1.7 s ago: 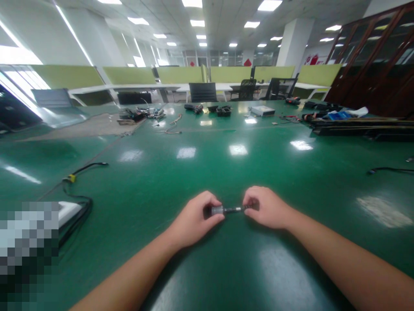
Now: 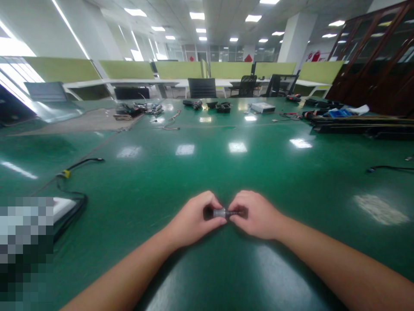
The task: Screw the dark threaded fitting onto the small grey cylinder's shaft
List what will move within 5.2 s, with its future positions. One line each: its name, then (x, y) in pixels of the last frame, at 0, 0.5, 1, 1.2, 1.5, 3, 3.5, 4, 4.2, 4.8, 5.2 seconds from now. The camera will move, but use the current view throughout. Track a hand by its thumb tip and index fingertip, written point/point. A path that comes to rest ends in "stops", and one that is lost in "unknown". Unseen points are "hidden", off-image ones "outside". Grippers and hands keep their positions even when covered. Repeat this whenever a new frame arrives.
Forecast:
dark threaded fitting: (230, 213) (232, 214) (235, 213) (238, 214) (240, 213) (230, 214) (229, 214) (230, 213) stops
right hand: (233, 218)/(231, 217) (234, 218)/(233, 217) (238, 218)/(237, 217) (241, 217)/(239, 217) (243, 217)/(242, 216) (234, 218)/(231, 216) (232, 220)/(229, 217) (233, 218)/(231, 217) (235, 219)/(233, 217) stops

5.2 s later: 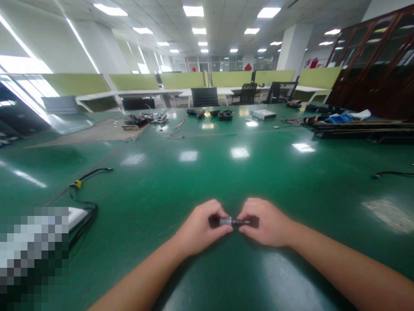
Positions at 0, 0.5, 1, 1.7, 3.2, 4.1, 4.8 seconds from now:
right hand: (242, 230)/(241, 227) (243, 230)/(243, 226) (250, 228)/(250, 225) (243, 227)/(244, 226) (242, 226)/(239, 224) (245, 227)/(245, 224) (247, 224)/(246, 222)

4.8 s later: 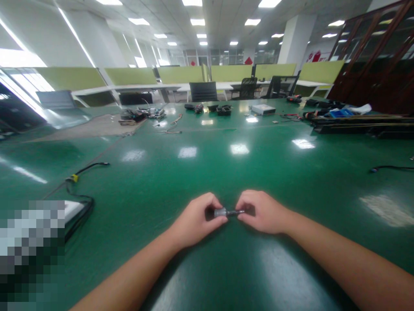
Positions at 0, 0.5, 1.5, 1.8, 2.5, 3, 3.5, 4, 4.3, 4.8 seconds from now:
right hand: (241, 217)/(240, 215) (247, 214)/(245, 213) (235, 216)/(232, 213) (233, 218)/(229, 214) (235, 218)/(231, 216) (237, 218)/(234, 216) (237, 218)/(236, 216) (239, 217)/(238, 216) (241, 217)/(240, 216) (243, 217)/(242, 215)

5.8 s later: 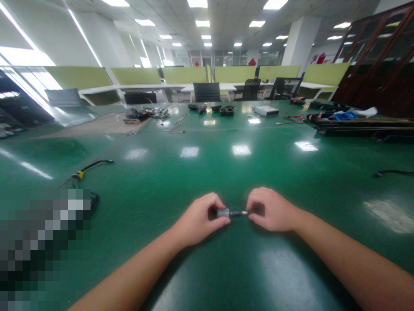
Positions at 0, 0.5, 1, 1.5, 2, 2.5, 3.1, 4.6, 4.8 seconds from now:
dark threaded fitting: (249, 212) (250, 211) (235, 216) (235, 214) (235, 215) (237, 215) (238, 213) (244, 210) (233, 214)
right hand: (252, 216)/(251, 214) (251, 215)/(250, 214) (238, 220)/(234, 217) (237, 219)/(235, 217) (238, 219)/(234, 217) (241, 219)/(238, 217) (240, 217)/(239, 215) (244, 215)/(244, 214) (236, 223)/(231, 216)

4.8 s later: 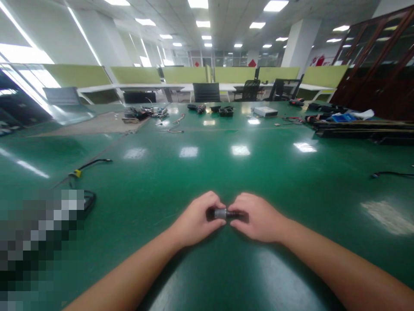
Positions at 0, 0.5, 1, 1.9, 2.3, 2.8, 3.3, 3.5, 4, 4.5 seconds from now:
dark threaded fitting: (230, 214) (230, 214) (231, 213) (232, 213) (232, 213) (234, 212) (239, 212) (241, 211) (250, 205) (230, 214)
right hand: (233, 223)/(228, 216) (233, 219)/(229, 216) (234, 218)/(230, 216) (234, 218)/(233, 216) (235, 217)/(234, 216) (236, 217)/(235, 215) (243, 215)/(241, 214) (244, 214)/(242, 214) (252, 207)/(250, 207) (234, 217)/(231, 215)

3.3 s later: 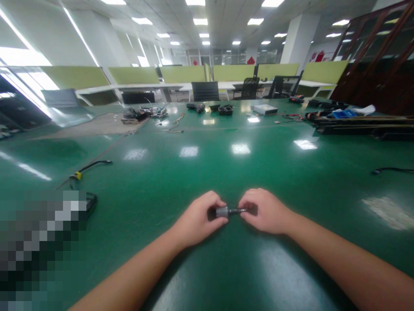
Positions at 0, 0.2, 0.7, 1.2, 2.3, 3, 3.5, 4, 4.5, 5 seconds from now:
dark threaded fitting: (240, 211) (242, 210) (251, 204) (232, 213) (232, 212) (232, 211) (233, 212) (234, 212) (237, 212) (242, 210)
right hand: (244, 214)/(243, 213) (246, 213)/(244, 213) (254, 206)/(251, 206) (236, 216)/(232, 214) (235, 216)/(231, 214) (236, 216)/(231, 214) (238, 216)/(233, 214) (236, 218)/(234, 214) (240, 216)/(237, 215) (245, 215)/(242, 214)

